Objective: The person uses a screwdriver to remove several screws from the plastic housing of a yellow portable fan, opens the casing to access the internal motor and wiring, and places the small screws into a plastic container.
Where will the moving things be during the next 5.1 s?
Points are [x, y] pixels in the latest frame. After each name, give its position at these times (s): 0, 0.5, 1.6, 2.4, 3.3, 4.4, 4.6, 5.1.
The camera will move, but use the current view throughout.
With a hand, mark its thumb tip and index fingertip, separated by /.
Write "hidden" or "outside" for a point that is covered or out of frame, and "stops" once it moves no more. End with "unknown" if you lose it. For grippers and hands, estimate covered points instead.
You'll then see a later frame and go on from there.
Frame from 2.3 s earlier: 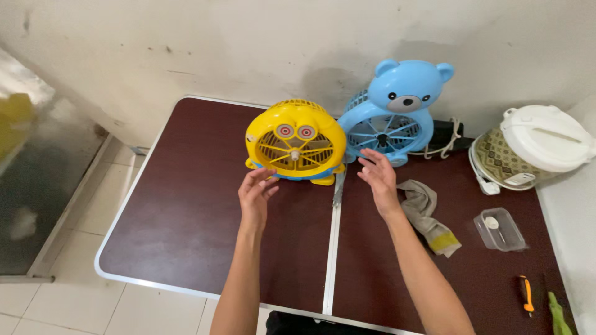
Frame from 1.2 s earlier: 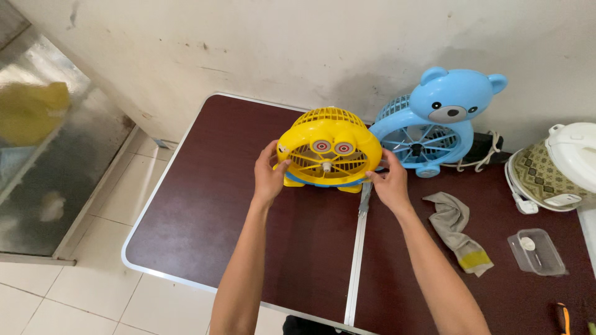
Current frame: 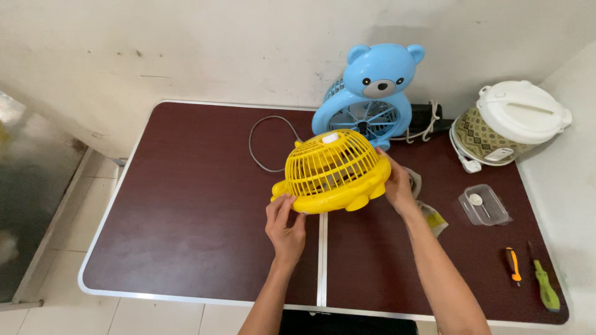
yellow portable fan: [331, 173] [341, 185] [338, 208] [331, 210] [335, 213] [326, 213] stops
left hand: [303, 210]/[294, 196] [304, 222]/[304, 207] [310, 201]/[303, 186] [313, 200]/[303, 187] [319, 212]/[299, 215] [428, 201]/[429, 180] [465, 219]/[472, 199] [517, 251]/[523, 240]
right hand: [373, 172]/[377, 149] [397, 169]/[385, 160] [383, 196]/[381, 180] [360, 196]/[361, 174] [367, 189]/[361, 174] [444, 209]/[448, 192] [481, 226]/[485, 211] [531, 270]/[541, 259]

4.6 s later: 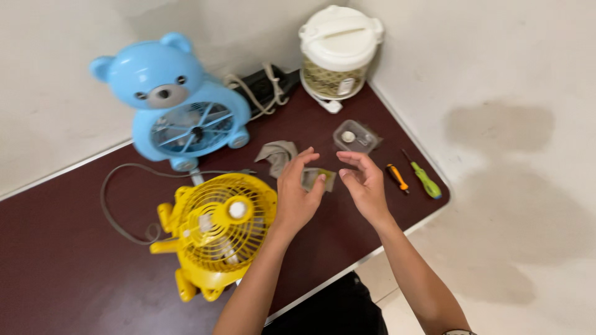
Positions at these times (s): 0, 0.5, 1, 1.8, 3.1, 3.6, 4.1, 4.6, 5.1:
orange and black screwdriver: [398, 178] [398, 178] [397, 168] [351, 149] [311, 153] [312, 154] stops
clear plastic container: [355, 139] [355, 139] [355, 139] [355, 139] [332, 151] stops
left hand: [321, 177]/[316, 156] [389, 168]/[390, 155] [388, 173]/[396, 151] [356, 149]/[356, 145] [316, 150]/[313, 144] [319, 150]/[315, 144] [318, 152]/[315, 145] stops
right hand: [343, 171]/[340, 154] [409, 176]/[413, 161] [396, 180]/[404, 164] [384, 149]/[387, 143] [343, 156]/[342, 148] [344, 157]/[342, 153] [344, 157]/[343, 155] [339, 164]/[342, 158] [339, 161]/[341, 157]

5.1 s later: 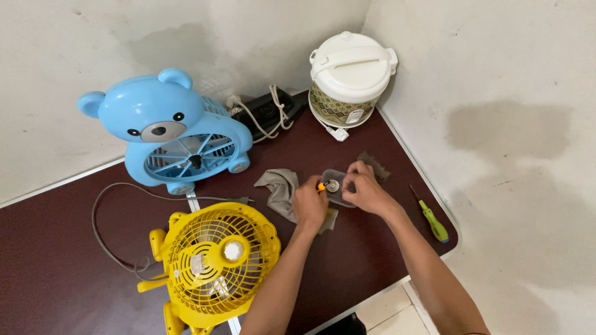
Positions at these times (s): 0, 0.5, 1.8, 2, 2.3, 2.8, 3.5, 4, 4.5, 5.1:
orange and black screwdriver: [321, 187] [320, 191] [298, 225] [297, 229] [292, 233] [243, 234] [258, 228] [261, 229] [263, 234] [264, 236]
left hand: [323, 189]/[320, 178] [329, 188]/[329, 175] [302, 227]/[304, 219] [306, 226]/[305, 224] [298, 240]/[283, 226] [246, 236]/[237, 225] [242, 243]/[240, 217] [254, 241]/[257, 226] [254, 243]/[259, 234] [261, 245]/[256, 237]
right hand: [345, 195]/[348, 191] [340, 185]/[343, 183] [307, 215]/[305, 214] [305, 218]/[302, 217] [301, 215]/[298, 210] [264, 232]/[255, 223] [266, 238]/[269, 231] [268, 241]/[266, 229] [270, 244]/[267, 235] [274, 240]/[269, 231]

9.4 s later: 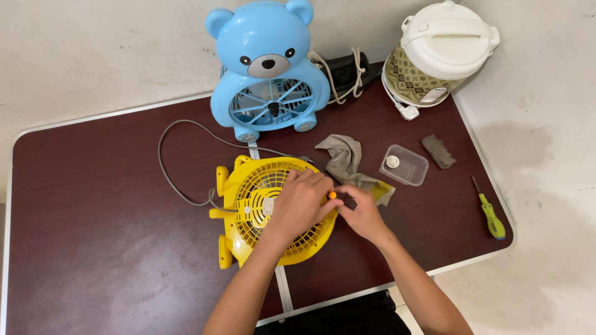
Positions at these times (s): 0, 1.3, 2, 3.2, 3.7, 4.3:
orange and black screwdriver: [332, 195] [333, 193] [339, 193] [335, 188] [328, 187] [321, 183]
left hand: [338, 204]/[328, 194] [342, 203]/[331, 190] [340, 201]/[341, 186] [336, 194]/[334, 182] [326, 187]/[326, 173] [315, 180]/[311, 169]

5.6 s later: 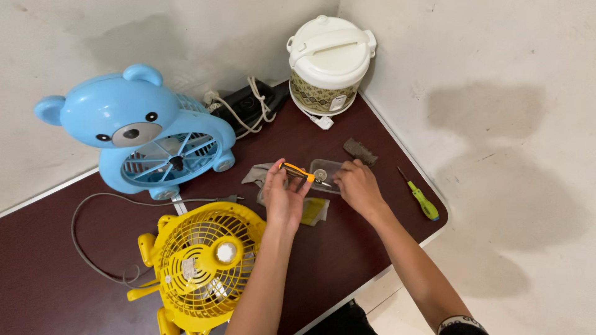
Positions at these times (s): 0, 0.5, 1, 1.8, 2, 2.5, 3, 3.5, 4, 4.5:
yellow portable fan: [205, 265] [205, 265] [205, 265] [205, 262] [205, 257] [207, 249] [207, 252] [209, 251] [215, 244] [215, 241]
orange and black screwdriver: [300, 172] [303, 173] [254, 174] [154, 249] [153, 246] [158, 236] [128, 289] [95, 333] [130, 318] [140, 310]
left hand: [283, 170]/[283, 159] [287, 171]/[287, 161] [245, 176]/[237, 155] [174, 256]/[129, 230] [172, 255]/[131, 226] [177, 246]/[137, 216] [151, 297]/[106, 269] [117, 332]/[63, 324] [147, 317]/[112, 309] [156, 310]/[125, 302]
right hand: [338, 181]/[337, 178] [340, 175]/[335, 169] [285, 197]/[284, 188] [202, 265]/[193, 248] [197, 274]/[190, 238] [202, 260]/[186, 230] [181, 282]/[162, 269] [172, 303]/[151, 297] [185, 304]/[169, 294] [191, 297]/[175, 291]

